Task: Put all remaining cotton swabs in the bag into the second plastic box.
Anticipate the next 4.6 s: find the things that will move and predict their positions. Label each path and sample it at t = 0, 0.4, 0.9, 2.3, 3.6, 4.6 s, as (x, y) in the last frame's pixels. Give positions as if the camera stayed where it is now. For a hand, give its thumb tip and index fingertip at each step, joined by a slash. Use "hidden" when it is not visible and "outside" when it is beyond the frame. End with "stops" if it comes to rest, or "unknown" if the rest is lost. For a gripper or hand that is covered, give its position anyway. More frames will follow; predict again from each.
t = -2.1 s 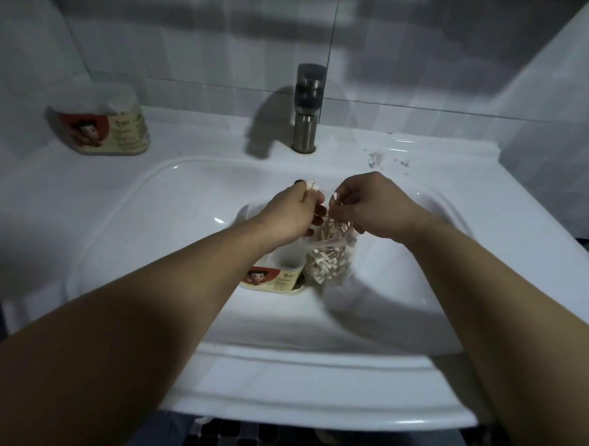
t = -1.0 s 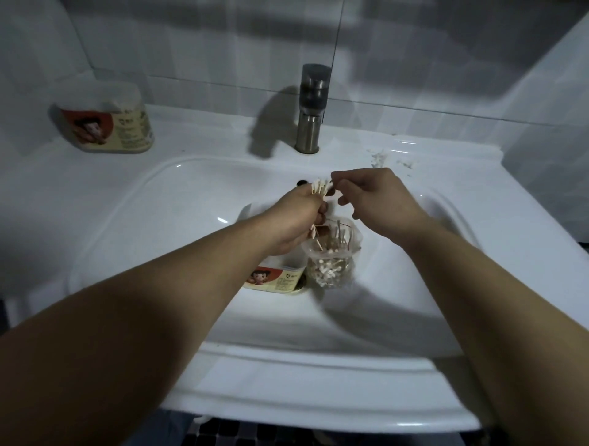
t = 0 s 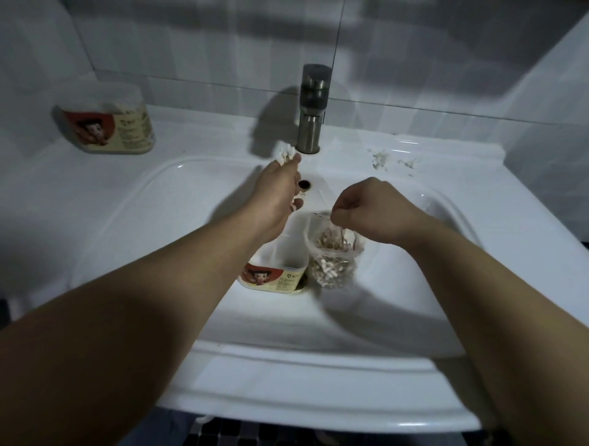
bunch of cotton swabs: (287, 161) (313, 181) (319, 189) (316, 192) (318, 191) (321, 191)
left hand: (300, 165)/(306, 165) (318, 175)/(327, 183) (325, 186)/(335, 195) (324, 186)/(331, 188) (335, 188)/(335, 197) (332, 189)/(341, 202)
right hand: (333, 213)/(333, 219) (336, 208)/(329, 215) (336, 255)/(332, 251) (350, 196)/(344, 184) (344, 192)/(344, 180) (335, 180)/(328, 184)

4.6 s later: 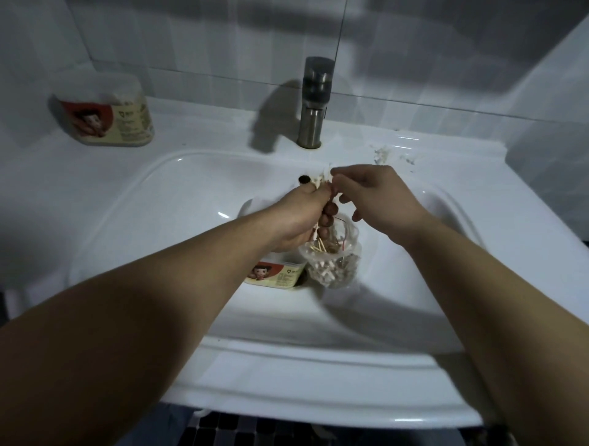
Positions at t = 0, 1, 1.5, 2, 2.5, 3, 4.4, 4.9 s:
bunch of cotton swabs: (322, 187) (328, 189) (323, 181) (300, 159) (315, 175) (305, 171) (310, 179) (324, 194)
left hand: (333, 184)/(342, 198) (337, 195)/(345, 203) (329, 186)/(341, 190) (302, 157)/(314, 157) (327, 170)/(331, 189) (318, 171)/(323, 180) (320, 176)/(328, 187) (330, 197)/(340, 207)
right hand: (337, 175)/(330, 179) (333, 171)/(330, 168) (333, 172)/(322, 180) (322, 217)/(327, 227) (321, 195)/(326, 215) (319, 250)/(311, 237) (346, 204)/(344, 206) (346, 196)/(343, 192)

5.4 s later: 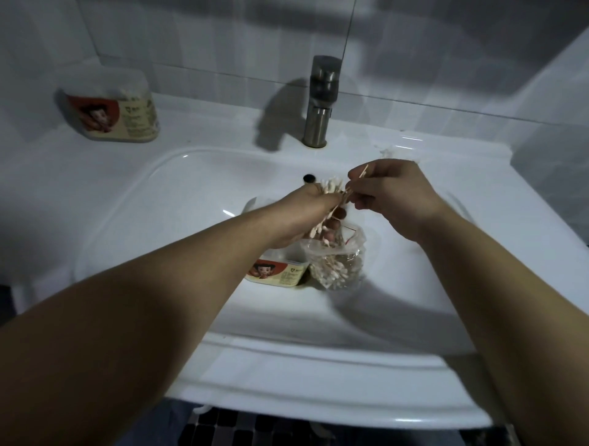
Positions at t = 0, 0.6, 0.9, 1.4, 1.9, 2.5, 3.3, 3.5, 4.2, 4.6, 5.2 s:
bunch of cotton swabs: (331, 194) (325, 187) (315, 173) (307, 172) (315, 181) (323, 189) (300, 174) (308, 178) (314, 185) stops
left hand: (339, 197)/(347, 205) (337, 189)/(343, 198) (331, 167)/(336, 180) (327, 164)/(327, 183) (328, 168)/(335, 183) (344, 196)/(350, 201) (326, 170)/(320, 184) (335, 172)/(322, 189) (337, 183)/(329, 197) (335, 183)/(332, 196) (342, 181)/(342, 195)
right hand: (352, 188)/(351, 182) (343, 181)/(328, 180) (339, 214)/(329, 224) (347, 186)/(346, 175) (314, 226)/(325, 158) (315, 234)/(318, 157) (343, 230)/(326, 221) (331, 252)/(322, 244) (330, 240)/(336, 247) (344, 214)/(341, 216) (354, 194)/(353, 193)

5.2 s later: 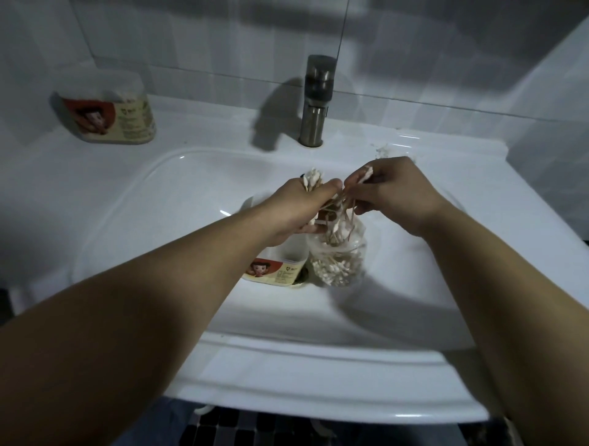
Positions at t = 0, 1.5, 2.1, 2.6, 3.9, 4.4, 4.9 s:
bunch of cotton swabs: (312, 183) (295, 166) (315, 178) (320, 190) (322, 190) (326, 191) (320, 188)
left hand: (338, 179)/(339, 193) (311, 171)/(313, 175) (329, 178)/(336, 193) (345, 194)/(338, 210) (338, 192)/(346, 208) (335, 193)/(338, 208) (336, 186)/(345, 200)
right hand: (350, 193)/(349, 191) (355, 207)/(352, 199) (348, 212)/(343, 206) (350, 203)/(347, 195) (347, 193)/(344, 197) (347, 178)/(343, 194) (343, 185)/(347, 200)

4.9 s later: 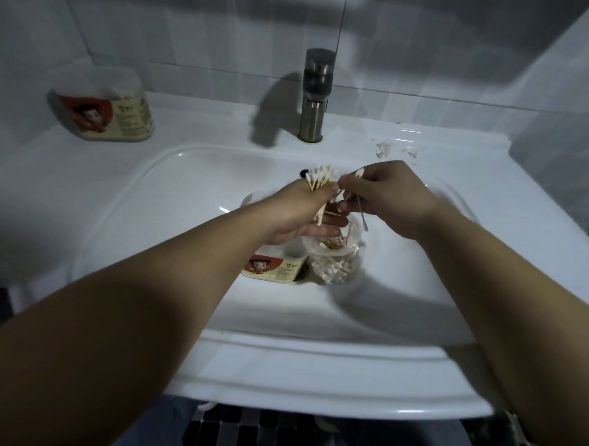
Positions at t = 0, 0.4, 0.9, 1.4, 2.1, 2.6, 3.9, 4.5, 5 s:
bunch of cotton swabs: (320, 184) (320, 187) (323, 183) (325, 185) (323, 185) (303, 173) (318, 194) stops
clear plastic bag of swabs: (333, 253) (333, 253) (333, 253) (333, 253) (333, 253) (333, 253) (338, 266) (337, 263) (334, 267)
left hand: (336, 182)/(345, 195) (336, 192)/(343, 201) (339, 183)/(349, 193) (340, 188)/(346, 197) (340, 189)/(342, 196) (324, 174)/(321, 184) (335, 197)/(333, 208) (328, 202)/(326, 210) (329, 205)/(325, 213)
right hand: (344, 181)/(347, 196) (341, 184)/(340, 198) (352, 159)/(334, 187) (371, 176)/(352, 152) (347, 186)/(330, 173) (348, 202)/(325, 183) (336, 245)/(349, 249) (342, 245)/(333, 250) (329, 251)/(338, 261)

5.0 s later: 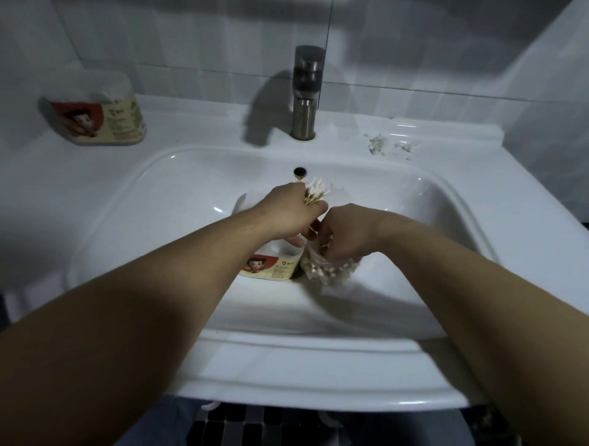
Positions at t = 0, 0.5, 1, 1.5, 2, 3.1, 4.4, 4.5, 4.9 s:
bunch of cotton swabs: (315, 193) (316, 194) (316, 188) (321, 187) (321, 188) (318, 186) (305, 168) (301, 164) (305, 168)
clear plastic bag of swabs: (329, 263) (332, 255) (333, 248) (331, 247) (331, 247) (331, 247) (331, 247) (331, 247) (326, 256)
left hand: (323, 202)/(320, 210) (321, 202)/(315, 208) (322, 192)/(318, 199) (333, 193)/(334, 196) (330, 199)/(333, 199) (331, 196)/(337, 198) (321, 163)/(324, 174) (318, 163)/(319, 172) (322, 171)/(319, 181)
right hand: (324, 248)/(334, 257) (344, 228)/(344, 235) (345, 200)/(347, 207) (345, 187)/(351, 196) (344, 191)/(339, 191) (343, 169)/(338, 185) (320, 205)/(329, 214) (325, 219)/(331, 215) (328, 255)/(326, 254)

